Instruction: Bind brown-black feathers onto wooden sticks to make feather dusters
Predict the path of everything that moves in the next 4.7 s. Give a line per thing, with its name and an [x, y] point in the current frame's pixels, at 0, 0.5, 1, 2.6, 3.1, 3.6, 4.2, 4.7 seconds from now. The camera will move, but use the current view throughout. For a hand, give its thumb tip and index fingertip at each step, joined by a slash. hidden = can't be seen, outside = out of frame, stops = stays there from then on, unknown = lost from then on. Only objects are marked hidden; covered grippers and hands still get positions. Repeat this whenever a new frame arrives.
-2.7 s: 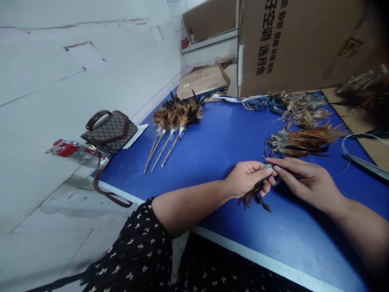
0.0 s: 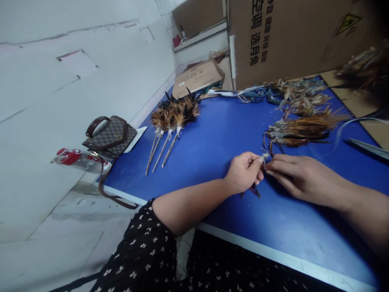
small brown-black feather bundle: [253, 187] [254, 189] [252, 188] [255, 180] [256, 184] [259, 186] [260, 177] [262, 179]
translucent white binding string: [324, 154] [331, 148] [328, 149] [332, 139] [332, 138] [331, 142] stops
left hand: [266, 158]/[262, 164] [271, 159]/[266, 164] [270, 159]/[268, 162] [271, 160]/[264, 157] [272, 159]/[265, 157] [273, 161]/[268, 154] [270, 156]/[264, 158] [269, 156]/[264, 158]
right hand: [273, 174]/[267, 176] [275, 164]/[274, 167] [273, 168]/[269, 171] [268, 161]/[268, 167] [267, 163]/[270, 170] [270, 161]/[269, 164] [270, 163]/[269, 164] [268, 164]/[269, 164]

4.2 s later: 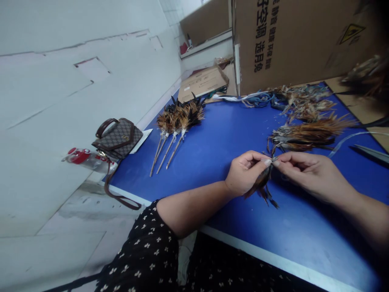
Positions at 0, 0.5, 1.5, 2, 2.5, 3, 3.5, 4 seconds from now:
small brown-black feather bundle: [264, 181] [266, 184] [272, 189] [264, 188] [271, 192] [273, 202] [274, 201] [274, 196]
translucent white binding string: [336, 149] [333, 150] [332, 151] [327, 156] [303, 164] [283, 171] [287, 163] [331, 150]
left hand: [274, 160]/[268, 162] [273, 160]/[268, 162] [277, 166]/[274, 169] [267, 165]/[268, 168] [280, 169]/[271, 169] [285, 177]/[272, 172] [289, 177]/[276, 175] [280, 169]/[271, 168]
right hand: [274, 168]/[273, 168] [272, 168]/[273, 169] [277, 166]/[275, 172] [265, 169]/[271, 175] unknown

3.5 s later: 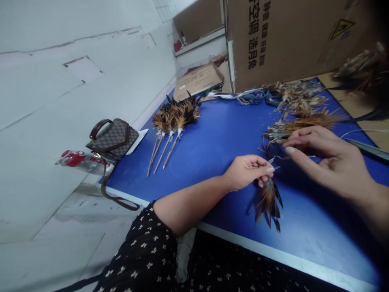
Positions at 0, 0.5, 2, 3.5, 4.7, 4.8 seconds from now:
small brown-black feather bundle: [269, 195] [269, 191] [249, 189] [269, 191] [255, 184] [256, 189]
translucent white binding string: [280, 158] [322, 144] [318, 146] [320, 149] [316, 152] [317, 152]
left hand: [282, 172]/[271, 170] [274, 164]/[266, 164] [276, 163]/[262, 163] [274, 162]/[260, 162] [269, 158]/[256, 158] [271, 160]/[257, 158]
right hand: [285, 155]/[284, 152] [276, 167]/[274, 165] [267, 165]/[266, 163] [270, 169]/[274, 171] [274, 166]/[275, 169] [274, 165]/[275, 168]

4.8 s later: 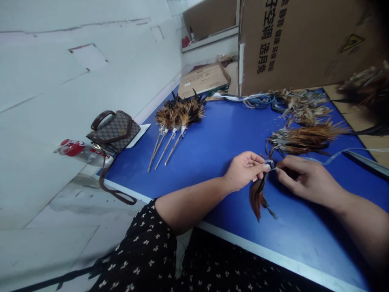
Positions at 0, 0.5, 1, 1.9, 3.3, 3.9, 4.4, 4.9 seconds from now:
small brown-black feather bundle: [258, 193] [259, 195] [260, 196] [260, 197] [261, 196] [265, 197] [264, 192] [263, 194]
translucent white binding string: [320, 162] [320, 156] [322, 155] [323, 157] [322, 160] [319, 159] [318, 160] [331, 160]
left hand: [276, 166]/[261, 163] [279, 172]/[266, 170] [278, 172]/[266, 170] [276, 176]/[267, 173] [277, 175]/[266, 172] [272, 165]/[262, 166] [269, 162]/[259, 160] [270, 171]/[265, 168]
right hand: [277, 171]/[277, 174] [277, 175]/[284, 178] [276, 172]/[271, 167] [273, 175]/[269, 166] [275, 173]/[273, 169] [273, 175]/[273, 173] [272, 171]/[268, 171] [271, 169]/[270, 170]

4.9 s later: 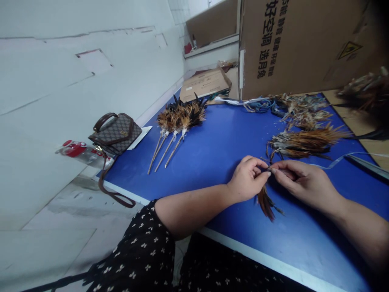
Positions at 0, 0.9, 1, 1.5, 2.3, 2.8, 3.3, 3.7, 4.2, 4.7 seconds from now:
small brown-black feather bundle: [264, 198] [273, 196] [274, 196] [274, 198] [272, 195] [280, 192] [275, 185] [268, 191] [261, 186] [263, 190]
translucent white binding string: [332, 164] [332, 167] [333, 167] [332, 167] [331, 168] [333, 165] [280, 171] [278, 170] [276, 165] [275, 166]
left hand: [271, 174]/[266, 171] [269, 173]/[266, 172] [270, 173]/[267, 173] [270, 174]/[266, 173] [269, 171]/[265, 172] [271, 171]/[262, 171] [266, 171]/[261, 170] [266, 170]/[260, 167] [261, 167]/[259, 164] [266, 172]/[263, 168]
right hand: [272, 173]/[271, 173] [273, 172]/[272, 175] [273, 171]/[271, 174] [273, 169]/[270, 172] [271, 172]/[271, 174] [274, 169]/[273, 171] [279, 164]/[280, 168] [279, 167]/[279, 169] [283, 166]/[279, 162] [273, 171]/[269, 161]

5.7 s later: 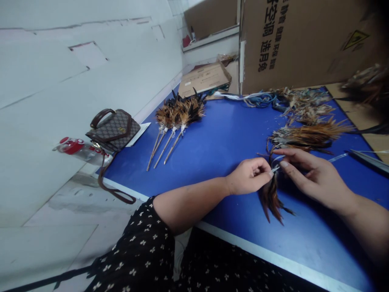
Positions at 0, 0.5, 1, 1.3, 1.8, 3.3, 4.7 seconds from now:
small brown-black feather bundle: [270, 195] [276, 208] [283, 210] [274, 196] [290, 194] [279, 183] [268, 175]
translucent white binding string: [278, 161] [273, 165] [273, 165] [273, 159] [272, 162] [274, 162] [310, 155]
left hand: [274, 176]/[267, 176] [276, 194]/[264, 193] [282, 196]/[267, 195] [276, 168]/[270, 169] [284, 176]/[273, 177] [275, 166]/[264, 164] [267, 151]/[258, 161]
right hand: [280, 165]/[273, 153] [277, 169]/[270, 159] [279, 168]/[273, 163] [281, 163]/[277, 156] [276, 167]/[271, 158] [279, 164]/[282, 167] unknown

